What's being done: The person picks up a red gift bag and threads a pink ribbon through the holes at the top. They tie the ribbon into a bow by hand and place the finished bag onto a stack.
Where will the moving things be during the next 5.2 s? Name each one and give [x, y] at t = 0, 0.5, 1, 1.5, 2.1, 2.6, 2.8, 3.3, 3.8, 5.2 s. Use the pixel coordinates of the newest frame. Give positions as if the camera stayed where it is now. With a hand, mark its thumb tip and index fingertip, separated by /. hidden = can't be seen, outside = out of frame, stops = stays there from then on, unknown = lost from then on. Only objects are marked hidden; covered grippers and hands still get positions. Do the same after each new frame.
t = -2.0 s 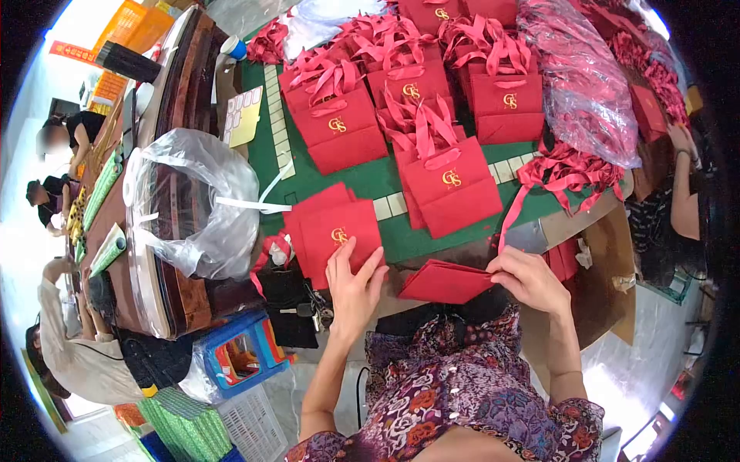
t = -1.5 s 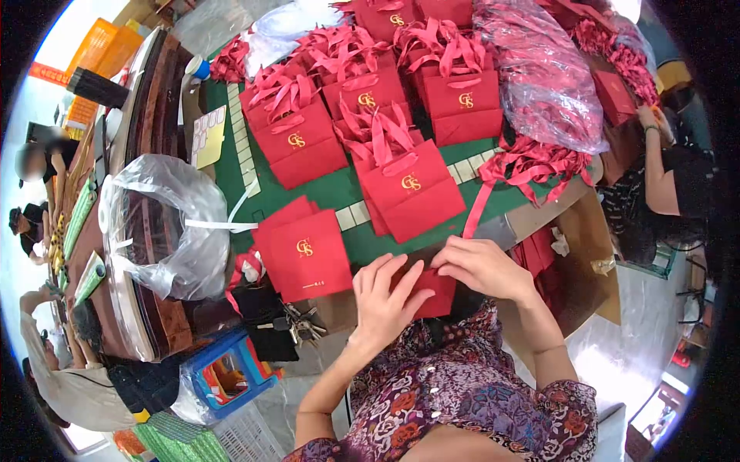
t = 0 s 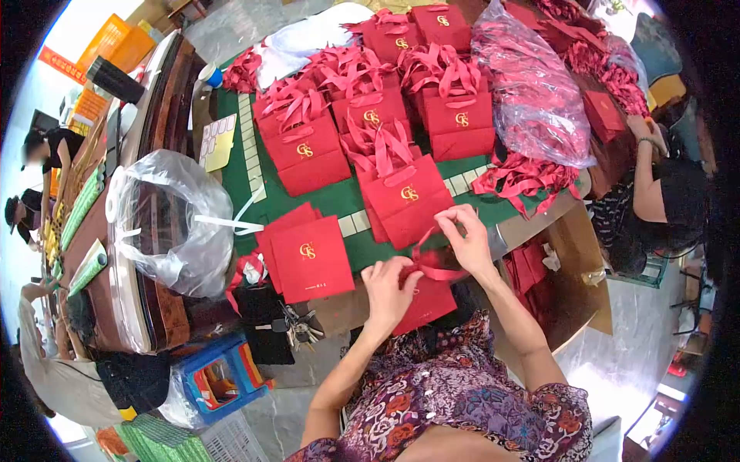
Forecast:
red gift bag with gold logo: [421, 300] [421, 295] [422, 293] [419, 296] [416, 284] [417, 281] [415, 284] [422, 283] [429, 285] [426, 304]
pink ribbon: [444, 271] [443, 250] [433, 249] [449, 248] [431, 255] [434, 255] [434, 251] [433, 251] [428, 250] [424, 288]
left hand: [420, 272]/[409, 266] [408, 269]/[398, 266] [409, 279]/[400, 279] [417, 269]/[409, 268] [399, 280]/[407, 270] [400, 281]/[407, 271] [394, 275]/[389, 256] [393, 277]/[390, 265] [392, 277]/[392, 273] [412, 273]/[402, 263]
right hand: [443, 220]/[442, 219] [451, 255]/[437, 254] [445, 257]/[438, 266] [494, 218]/[484, 221] [423, 283]/[422, 275] [411, 289]/[412, 279] [414, 279]/[415, 272] [407, 276]/[411, 270] [405, 280]/[413, 278] [418, 236]/[423, 241]

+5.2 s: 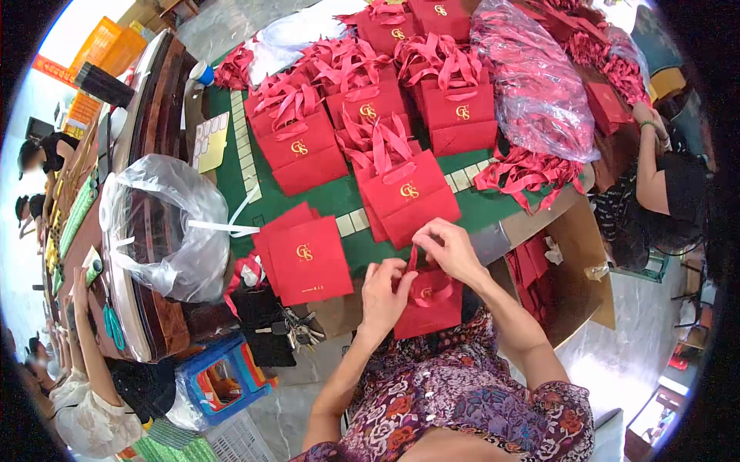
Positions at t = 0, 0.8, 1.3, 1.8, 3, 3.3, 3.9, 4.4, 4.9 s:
red gift bag with gold logo: [428, 305] [434, 306] [432, 289] [406, 290] [422, 292] [422, 294] [417, 295] [419, 292] [423, 295]
pink ribbon: [425, 289] [437, 297] [437, 271] [412, 232] [377, 240] [377, 243] [381, 248] [384, 249] [388, 253]
left hand: [413, 274]/[403, 264] [419, 260]/[412, 261] [423, 297]/[404, 261] [404, 302]/[378, 279] [424, 293]/[403, 255] [417, 293]/[401, 259] [410, 276]/[405, 261] [410, 276]/[410, 264] [422, 277]/[415, 270]
right hand: [419, 236]/[424, 240] [425, 249]/[424, 248] [438, 215]/[436, 217] [422, 251]/[429, 225] [445, 279]/[441, 268] [446, 274]/[444, 266] [426, 273]/[429, 267] [421, 269]/[426, 264] [433, 256]/[433, 251]

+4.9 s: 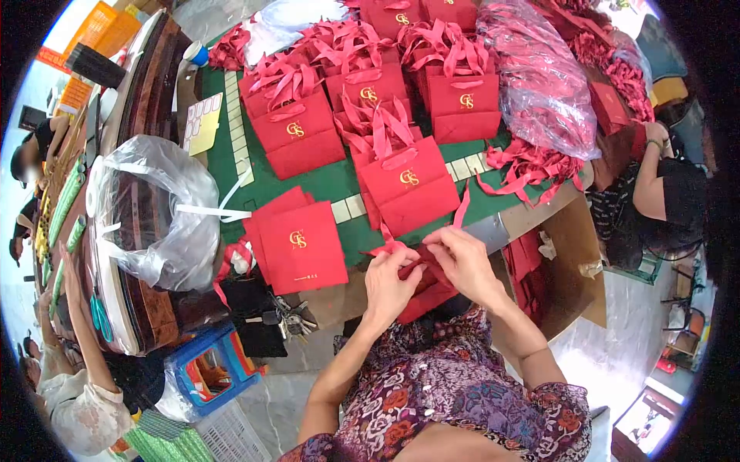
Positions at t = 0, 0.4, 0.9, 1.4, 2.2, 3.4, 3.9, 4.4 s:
red gift bag with gold logo: [421, 286] [414, 288] [414, 284] [413, 277] [423, 278] [436, 270] [440, 255] [434, 276]
pink ribbon: [386, 241] [393, 244] [389, 237] [382, 223] [391, 230] [394, 228] [391, 220] [397, 225]
pink ribbon: [460, 215] [455, 275] [438, 257] [446, 244] [427, 239] [428, 230] [424, 226] [432, 239]
left hand: [420, 268]/[413, 259] [419, 273]/[420, 268] [412, 262]/[409, 258] [403, 257]/[398, 236] [397, 271]/[394, 254] [403, 267]/[401, 258] [405, 264]/[403, 257] [415, 273]/[414, 269]
right hand: [433, 246]/[433, 241] [427, 261]/[427, 257] [437, 201]/[435, 202] [457, 203]/[469, 201] [418, 267]/[421, 259] [415, 268]/[420, 261] [416, 257]/[418, 255] [422, 255]/[426, 248]

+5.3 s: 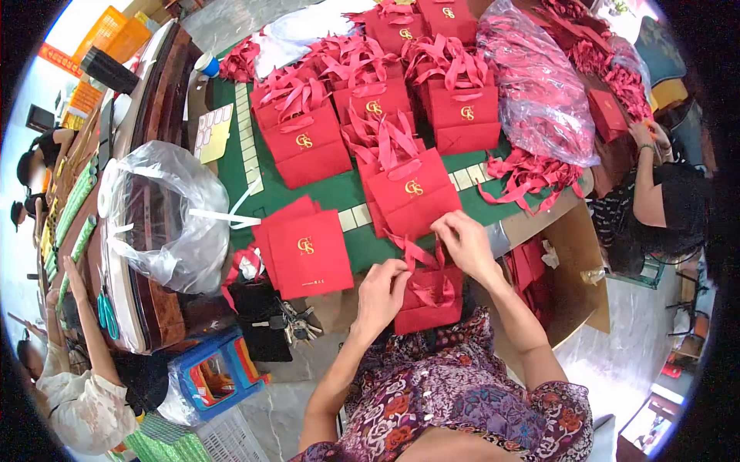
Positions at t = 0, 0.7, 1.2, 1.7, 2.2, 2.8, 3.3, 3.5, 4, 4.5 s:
red gift bag with gold logo: [428, 300] [430, 297] [430, 289] [416, 231] [418, 207] [403, 174] [411, 191] stops
red gift bag with gold logo: [309, 254] [309, 254] [309, 254] [309, 254] [309, 254] [309, 254] [315, 259] [352, 277] [393, 289] [411, 291]
pink ribbon: [408, 247] [400, 241] [408, 239] [389, 166] [398, 152] [384, 123] [387, 134] stops
pink ribbon: [439, 289] [437, 296] [437, 271] [410, 166] [413, 151] [401, 121] [401, 133] stops
pink ribbon: hidden hidden hidden hidden hidden hidden hidden hidden [504, 224] [486, 231]
left hand: [409, 274]/[405, 269] [417, 257]/[411, 259] [418, 286]/[397, 248] [400, 234]/[361, 183] [407, 211]/[367, 183] [394, 218]/[353, 187] [315, 238]/[303, 217] [347, 251]/[334, 238] [388, 273]/[371, 252] [409, 273]/[402, 256]
right hand: [434, 229]/[440, 227] [421, 248]/[420, 244] [434, 224]/[432, 225] [472, 189]/[466, 175] [432, 247]/[440, 212] [414, 209]/[422, 175] [481, 206]/[492, 187] [480, 201]/[484, 191] [437, 257]/[442, 250] [418, 269]/[426, 265]

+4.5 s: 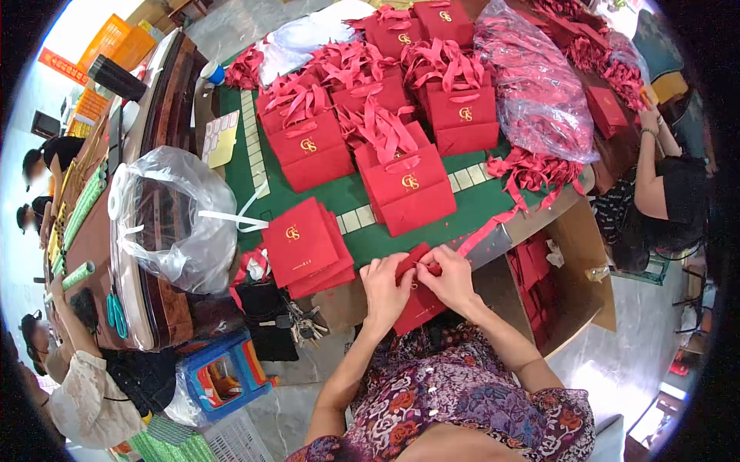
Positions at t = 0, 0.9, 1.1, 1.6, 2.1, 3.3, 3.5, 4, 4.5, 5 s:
pink ribbon: [487, 229] [483, 229] [483, 230] [487, 226] [486, 241] [463, 242] [457, 262] [435, 253] stops
left hand: [411, 271]/[405, 255] [408, 271]/[411, 260] [409, 268]/[412, 258] [424, 271]/[418, 266] [425, 276]/[421, 267] [412, 261]/[404, 255] [423, 261]/[415, 246] [393, 283]/[387, 266] [391, 279]/[393, 273] [390, 276]/[391, 273]
right hand: [421, 267]/[428, 263] [421, 267]/[430, 264] [420, 264]/[426, 260] [432, 254]/[432, 248] [422, 266]/[426, 263] [521, 213]/[504, 212] [482, 243]/[473, 230] [411, 278]/[415, 275] [407, 283]/[412, 282] [401, 281]/[408, 280]

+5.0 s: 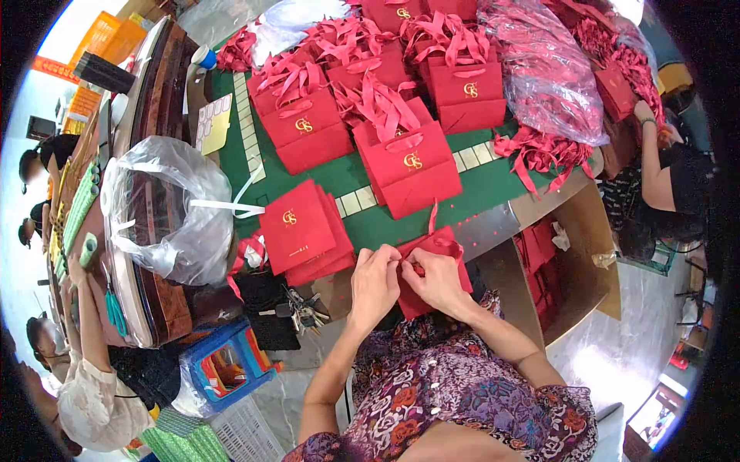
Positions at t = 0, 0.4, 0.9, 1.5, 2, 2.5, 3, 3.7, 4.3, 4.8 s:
red gift bag with gold logo: [431, 274] [431, 276] [429, 283] [442, 281] [442, 278] [435, 282] [429, 286] [439, 274] [394, 270] [432, 270]
pink ribbon: [441, 239] [439, 230] [440, 278] [443, 268] [442, 268] [439, 274] [441, 276] [454, 195] [420, 200] [449, 211]
pink ribbon: hidden hidden hidden hidden hidden hidden hidden hidden [528, 172] [500, 190]
left hand: [393, 262]/[394, 258] [410, 270]/[399, 259] [416, 274]/[415, 272] [417, 249]/[404, 246] [415, 235]/[409, 234] [417, 236]/[417, 231] [424, 242]/[418, 231] [425, 292]/[408, 251] [390, 303]/[398, 289] [461, 309]/[463, 272]
right hand: [404, 266]/[412, 266] [424, 259]/[427, 251] [420, 261]/[429, 256] [429, 215]/[426, 208] [429, 228]/[433, 225] [428, 237]/[429, 233] [425, 237]/[427, 243] [457, 164]/[455, 176] [526, 189]/[534, 179] [480, 223]/[478, 216]

